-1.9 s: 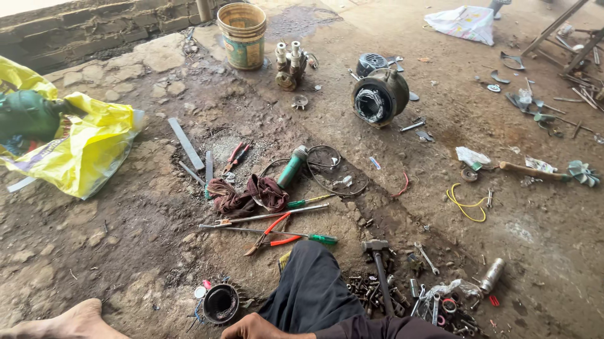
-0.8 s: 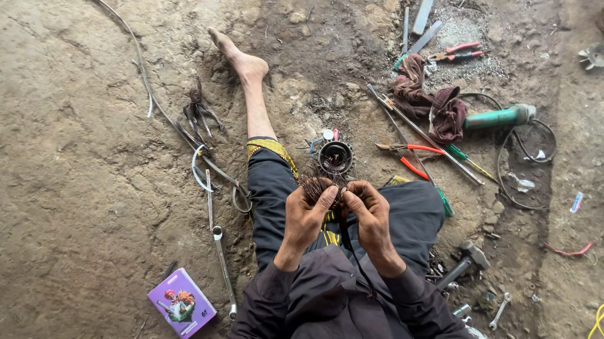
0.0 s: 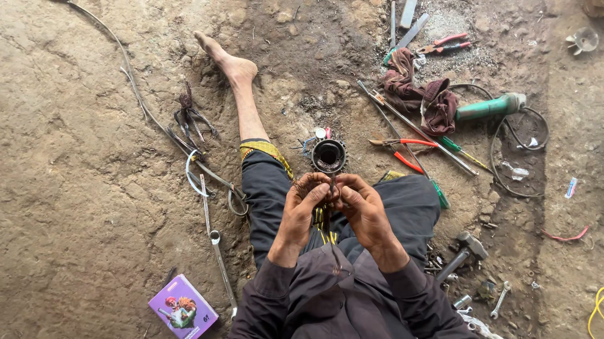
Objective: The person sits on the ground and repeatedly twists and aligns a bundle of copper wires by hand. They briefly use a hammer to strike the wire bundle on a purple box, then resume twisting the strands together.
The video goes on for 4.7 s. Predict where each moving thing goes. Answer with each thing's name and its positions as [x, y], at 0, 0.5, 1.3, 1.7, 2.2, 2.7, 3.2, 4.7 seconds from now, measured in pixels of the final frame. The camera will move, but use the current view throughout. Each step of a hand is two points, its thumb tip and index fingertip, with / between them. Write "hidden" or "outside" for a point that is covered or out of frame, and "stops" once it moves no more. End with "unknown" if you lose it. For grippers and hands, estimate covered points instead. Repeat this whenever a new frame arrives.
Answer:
bundle of copper wires: [329, 205] [331, 195] [330, 201] [327, 208] [327, 206] [328, 207] [320, 222] [321, 223]
left hand: [324, 188]/[328, 184] [335, 200]/[333, 180] [343, 213]/[347, 206] [340, 213]/[337, 202] [336, 215]/[335, 208] [330, 217]/[328, 208] [320, 211]/[322, 207] [307, 202]/[312, 202]
right hand: [345, 191]/[342, 183] [351, 180]/[351, 177] [361, 174]/[361, 164] [381, 172]/[369, 151] [424, 188]/[413, 164] [337, 207]/[337, 202] [329, 216]/[328, 211] [339, 207]/[337, 204]

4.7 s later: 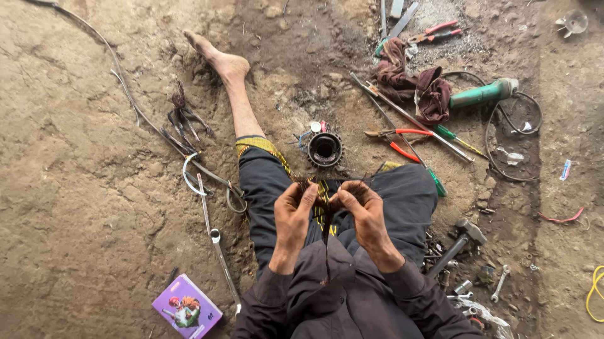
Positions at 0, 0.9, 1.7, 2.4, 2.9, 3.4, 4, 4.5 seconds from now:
bundle of copper wires: [327, 209] [331, 215] [332, 213] [332, 216] [335, 213] [337, 184] [338, 176] [337, 176]
left hand: [312, 188]/[317, 188] [319, 197]/[320, 190] [324, 197]/[325, 193] [320, 198]/[322, 191] [322, 194]/[323, 188] [327, 168]/[328, 162] [330, 156]/[332, 148] [328, 150]/[332, 144]
right hand: [344, 193]/[342, 189] [329, 204]/[329, 194] [333, 200]/[331, 194] [332, 202]/[329, 194] [332, 198]/[330, 192] [342, 172]/[340, 166] [348, 160]/[346, 153] [346, 158]/[340, 153]

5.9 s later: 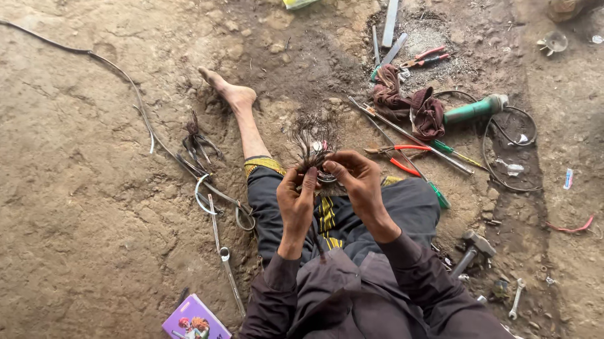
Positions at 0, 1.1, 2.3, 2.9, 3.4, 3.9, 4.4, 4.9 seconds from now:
bundle of copper wires: [311, 167] [307, 190] [308, 191] [303, 193] [301, 190] [301, 196] stops
left hand: [311, 170]/[315, 164] [321, 183]/[321, 181] [323, 188]/[319, 184] [315, 188]/[314, 185] [315, 187]/[311, 184] [317, 193]/[311, 187] stops
right hand: [330, 167]/[330, 155] [343, 182]/[344, 178] [334, 184]/[328, 175] [332, 188]/[330, 182] [331, 186]/[327, 180] [332, 188]/[327, 187] [331, 187]/[326, 184] [330, 191]/[325, 190]

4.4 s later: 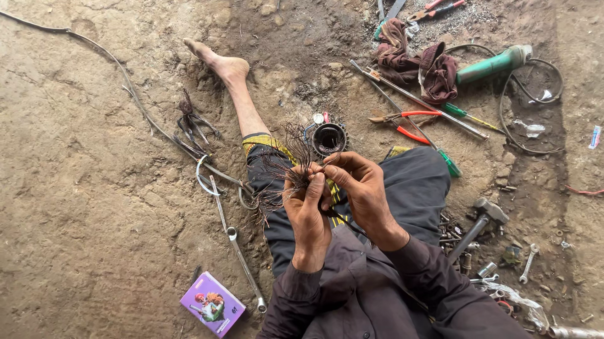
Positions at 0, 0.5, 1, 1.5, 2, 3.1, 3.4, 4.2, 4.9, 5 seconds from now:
bundle of copper wires: [301, 180] [301, 183] [301, 184] [298, 186] [328, 182] [337, 182] [336, 183] [336, 179] [339, 184] [341, 185]
left hand: [318, 177]/[313, 170] [316, 178]/[313, 173] [315, 181]/[311, 177] [310, 181]/[305, 180] [339, 182]/[335, 168] [257, 185]/[250, 176] [255, 180]/[231, 178] [227, 31]/[160, 34] [258, 177]/[222, 183] [264, 191]/[247, 190]
right hand: [333, 169]/[327, 166] [332, 173]/[326, 172] [331, 176]/[325, 174] [330, 179]/[327, 175] [306, 231]/[298, 225] [320, 185]/[313, 184] [320, 187]/[313, 186] [327, 179]/[319, 177] [328, 186]/[320, 181] [329, 190]/[321, 186]

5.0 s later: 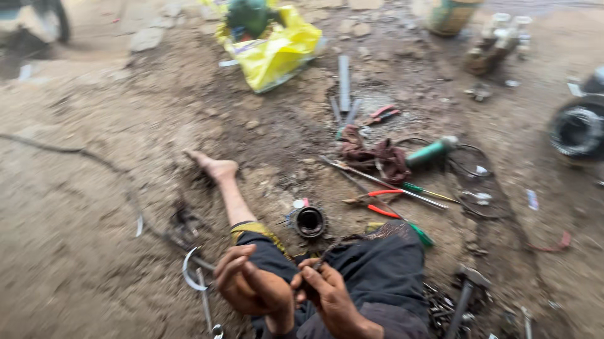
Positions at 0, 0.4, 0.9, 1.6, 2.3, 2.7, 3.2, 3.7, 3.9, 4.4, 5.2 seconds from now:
bundle of copper wires: [319, 264] [317, 245] [290, 228] [295, 235] [294, 253] [296, 252] [293, 221] [272, 220] [272, 205] [314, 239] [291, 240]
left hand: [245, 266]/[230, 267] [257, 242]/[255, 232] [305, 238]/[311, 232] [312, 246]/[317, 242] [298, 271]/[307, 264] [297, 263]/[287, 238] [289, 222]/[298, 215] [271, 214]/[284, 213] [276, 211]/[280, 203] [235, 241]/[235, 225] [292, 233]/[304, 234]
right hand: [308, 270]/[301, 267] [303, 259]/[295, 253] [358, 219]/[356, 219] [369, 215]/[360, 196] [318, 222]/[314, 199] [301, 256]/[296, 250] [359, 192]/[354, 183] [313, 252]/[306, 248] [291, 290]/[286, 287] [296, 260]/[292, 261] [327, 237]/[324, 221]

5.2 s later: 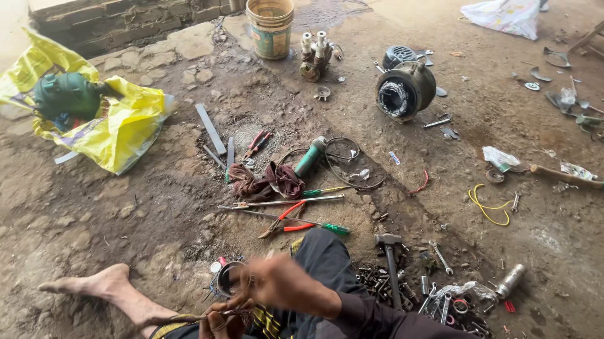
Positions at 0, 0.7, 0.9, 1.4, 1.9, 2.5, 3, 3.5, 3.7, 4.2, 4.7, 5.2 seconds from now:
bundle of copper wires: [212, 315] [212, 315] [220, 317] [248, 298] [210, 310] [221, 315] [222, 315] [222, 319] stops
left hand: [214, 306]/[228, 298] [255, 310]/[266, 306] [257, 316]/[266, 312] [274, 308]/[281, 308] [211, 303]/[213, 291] [220, 309]/[223, 300] [223, 310]/[224, 300] [224, 312]/[224, 303] [223, 315]/[224, 306] stops
right hand: [243, 293]/[233, 278] [260, 257]/[256, 249] [263, 246]/[258, 242] [247, 290]/[238, 282] [239, 312]/[233, 299] [239, 292]/[237, 290] [234, 295]/[231, 289] [233, 303]/[230, 284] [232, 306]/[228, 284] [233, 302]/[230, 293] [232, 301]/[228, 299] [231, 302]/[226, 299]

